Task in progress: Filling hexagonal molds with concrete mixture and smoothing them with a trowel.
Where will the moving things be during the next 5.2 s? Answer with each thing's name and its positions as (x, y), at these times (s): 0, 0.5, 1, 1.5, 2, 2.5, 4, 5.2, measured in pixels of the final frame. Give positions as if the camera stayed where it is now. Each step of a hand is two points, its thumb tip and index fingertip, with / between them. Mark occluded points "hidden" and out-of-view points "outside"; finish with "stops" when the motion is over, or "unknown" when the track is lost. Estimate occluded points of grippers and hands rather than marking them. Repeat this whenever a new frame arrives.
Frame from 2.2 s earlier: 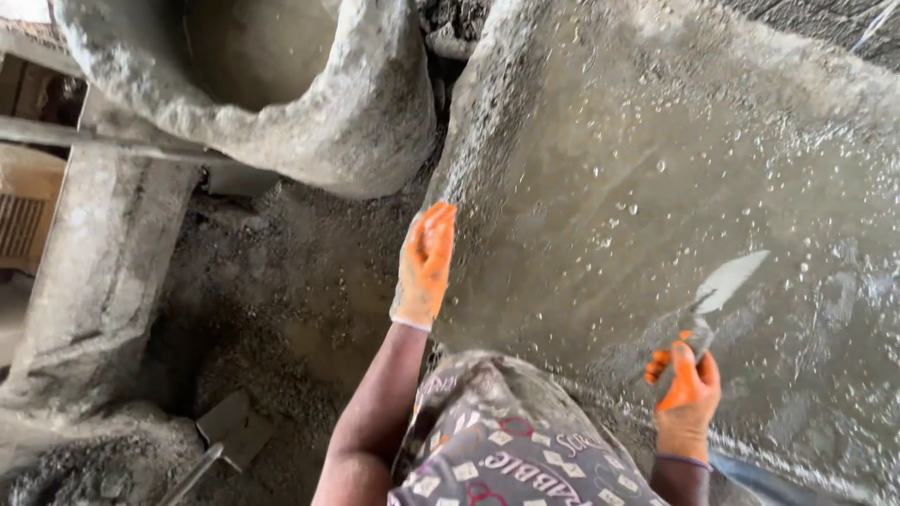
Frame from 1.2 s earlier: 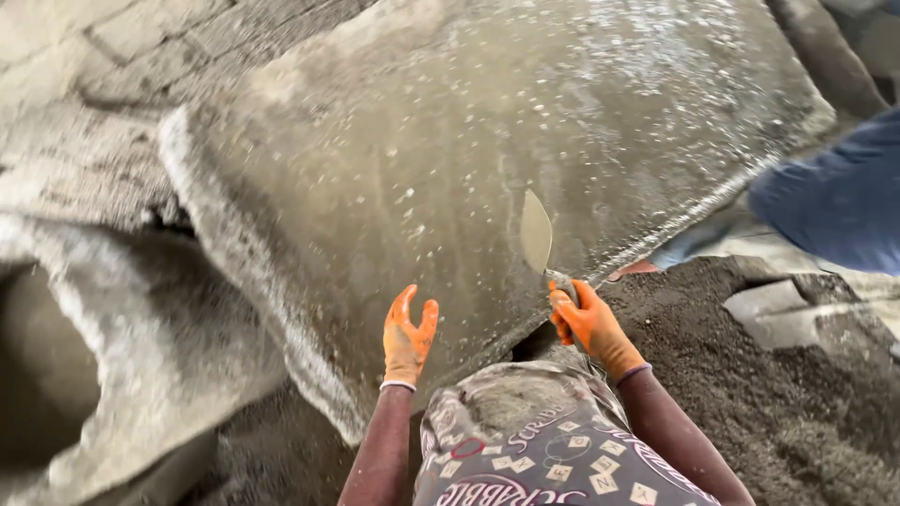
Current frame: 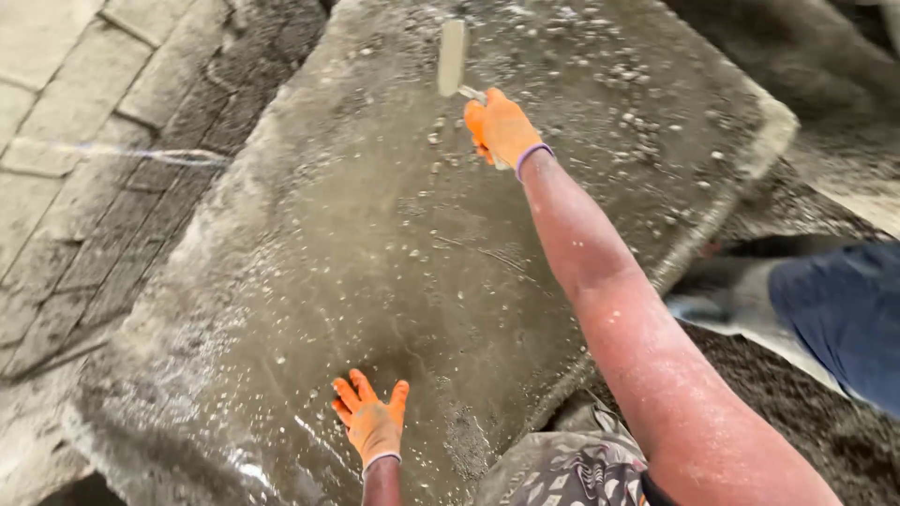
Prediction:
pointed steel trowel: (453, 60) (631, 164) (613, 188) outside outside (613, 11) (613, 83) (719, 221)
left hand: (408, 387)/(354, 371) (406, 367)/(355, 355) (407, 357)/(354, 343) (412, 383)/(361, 359) (435, 379)/(387, 364) (434, 387)/(383, 372) (426, 373)/(373, 355) (456, 391)/(401, 370)
right hand: (472, 107)/(477, 111) (627, 201)/(627, 206) (616, 226)/(619, 229) outside outside (664, 43)/(670, 31) (675, 124)/(675, 110) (781, 245)/(795, 228)

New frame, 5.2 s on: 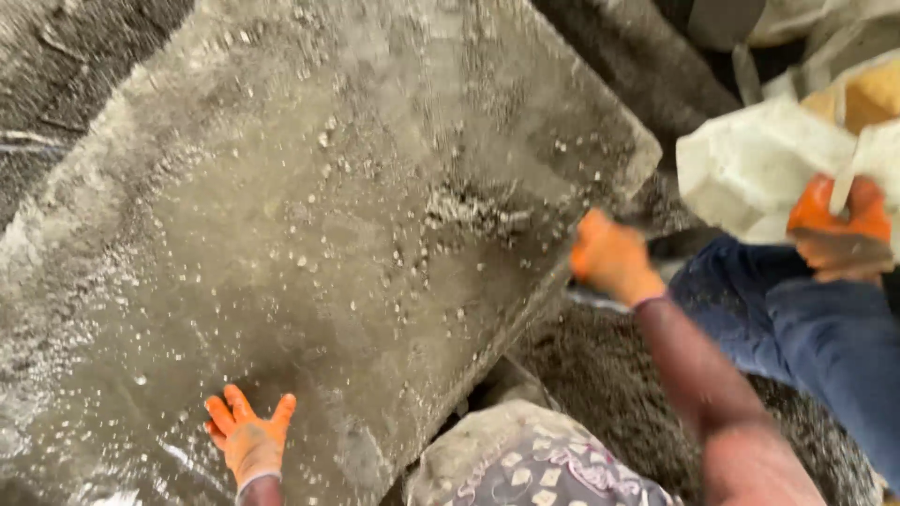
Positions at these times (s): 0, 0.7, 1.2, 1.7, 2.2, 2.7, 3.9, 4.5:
pointed steel trowel: (527, 204) (457, 142) (401, 406) (450, 327) (308, 502) outside (396, 315) (362, 501)
left hand: (291, 398)/(225, 387) (280, 388)/(231, 389) (459, 483)/(432, 471) outside outside outside outside outside/(434, 501)
right hand: (576, 226)/(588, 209) (475, 224)/(484, 212) (456, 458)/(456, 420) (498, 414)/(504, 397) outside outside (441, 408)/(453, 381) outside

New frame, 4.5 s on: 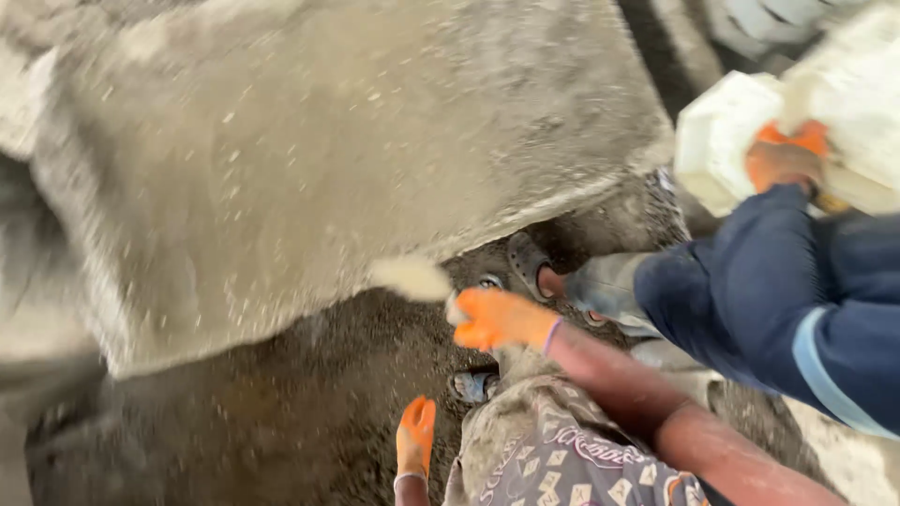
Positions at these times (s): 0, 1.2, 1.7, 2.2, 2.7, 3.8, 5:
pointed steel trowel: (413, 278) (765, 120) hidden hidden hidden hidden hidden
broad rounded trowel: hidden (801, 133) (813, 143) (800, 85) (553, 100) (114, 300) outside
left hand: (433, 400)/(424, 397) (569, 124)/(555, 100) (569, 125)/(558, 99) (565, 124)/(550, 109) (485, 168)/(469, 159) (508, 433)/(510, 431) outside
right hand: (463, 333)/(460, 318) (808, 156)/(828, 160) (794, 181)/(811, 186) (757, 109)/(759, 115) (557, 138)/(557, 142) (197, 306)/(178, 289) outside/(255, 504)

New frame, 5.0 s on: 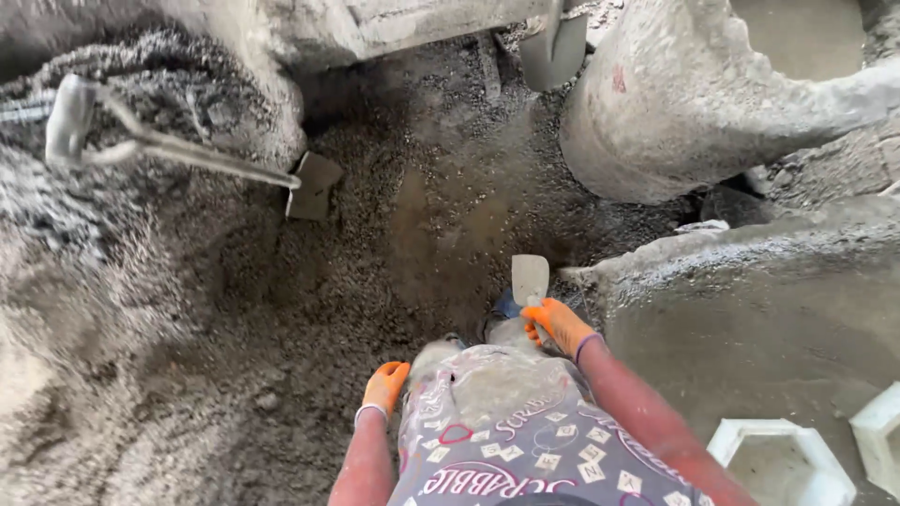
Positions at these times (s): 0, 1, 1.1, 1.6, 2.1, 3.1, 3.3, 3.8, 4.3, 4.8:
broad rounded trowel: (530, 278) (365, 238) (276, 169) outside hidden hidden hidden hidden hidden hidden
white hexagonal mold: (776, 474) (776, 474) (776, 474) (776, 474) (776, 474) (776, 474) (776, 474) (776, 474) outside outside
left hand: (406, 367)/(403, 365) (372, 369)/(370, 367) (347, 376)/(345, 373) (292, 420)/(295, 421) (311, 288)/(316, 290) outside outside outside outside outside
right hand: (525, 310)/(528, 313) (389, 302)/(393, 294) (289, 236)/(297, 238) (251, 259)/(260, 238) (478, 380)/(487, 381) outside outside outside outside outside

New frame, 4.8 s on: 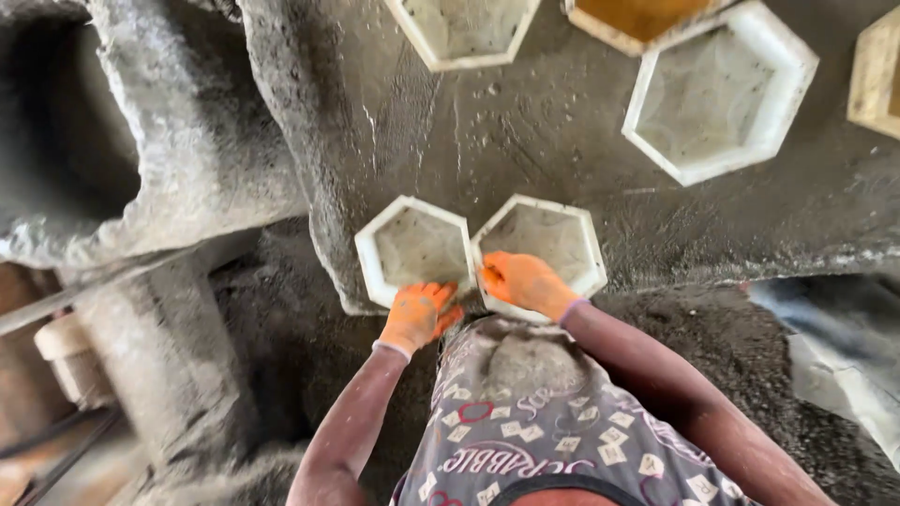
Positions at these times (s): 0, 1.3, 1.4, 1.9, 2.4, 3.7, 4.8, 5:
white hexagonal mold: (415, 253) (439, 230) stops
white hexagonal mold: (539, 256) (574, 233) stops
white hexagonal mold: (461, 14) (490, 148) (489, 139) (478, 148) (487, 129) (482, 133) (513, 129) (513, 129)
dark orange hexagonal mold: (640, 13) (640, 13) (640, 13) (640, 13) (640, 13) (640, 13) outside outside
white hexagonal mold: hidden (711, 200) (711, 200) (674, 235) (715, 216) stops
white hexagonal mold: hidden (856, 180) (856, 180) (856, 180) (847, 222) (880, 182) stops
left hand: (458, 309)/(453, 284) (499, 233)/(478, 235) (497, 232)/(477, 235) (504, 233)/(483, 234) (509, 221)/(485, 219) (507, 221)/(482, 221) (561, 188)/(550, 170) (561, 190)/(550, 170)
right hand: (490, 265)/(492, 262) (610, 136)/(624, 113) (605, 165)/(614, 144) (607, 260)/(620, 243) (756, 244)/(785, 227) (808, 185)/(834, 163) (568, 18)/(573, 18) (546, 54)/(546, 51)

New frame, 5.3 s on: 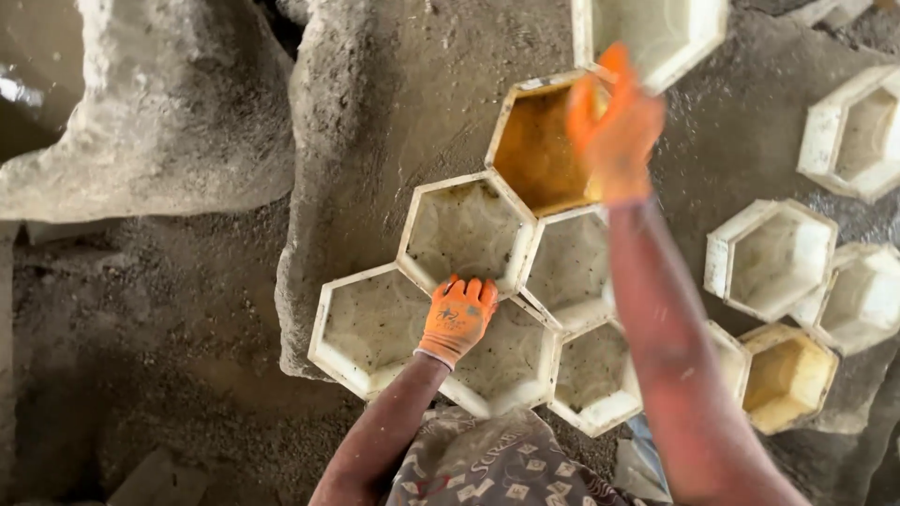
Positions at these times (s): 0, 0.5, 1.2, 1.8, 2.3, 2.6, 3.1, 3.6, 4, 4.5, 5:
white hexagonal mold: (650, 25) outside (437, 96) (459, 99) stops
yellow hexagonal mold: hidden hidden (703, 179) (716, 196) (717, 186) outside outside outside stops
white hexagonal mold: hidden hidden hidden (794, 124) (794, 124) (794, 124) (794, 124) (765, 125) (666, 55) (624, 60) (624, 60)
white hexagonal mold: (771, 260) (771, 260) (771, 260) (771, 260) (771, 260) (771, 260) (771, 260) (771, 260) (771, 260) (771, 260) (709, 205)
left hand: (494, 306)/(490, 286) (501, 303)/(498, 287) (499, 304)/(497, 292) (512, 306)/(511, 281) (513, 305)/(510, 282) (508, 302)/(506, 278) (507, 307)/(505, 281) (510, 305)/(509, 280) (506, 306)/(504, 280) (498, 303)/(495, 279) (499, 300)/(495, 278)
right hand: (578, 86)/(583, 79) (507, 51)/(517, 39) (389, 161)/(398, 154) (654, 219)/(678, 202) (752, 224)/(754, 202) (554, 43)/(549, 21) (506, 43)/(508, 30) (696, 146)/(703, 151) (601, 77)/(602, 80) (634, 139)/(666, 107) (640, 221)/(641, 206)

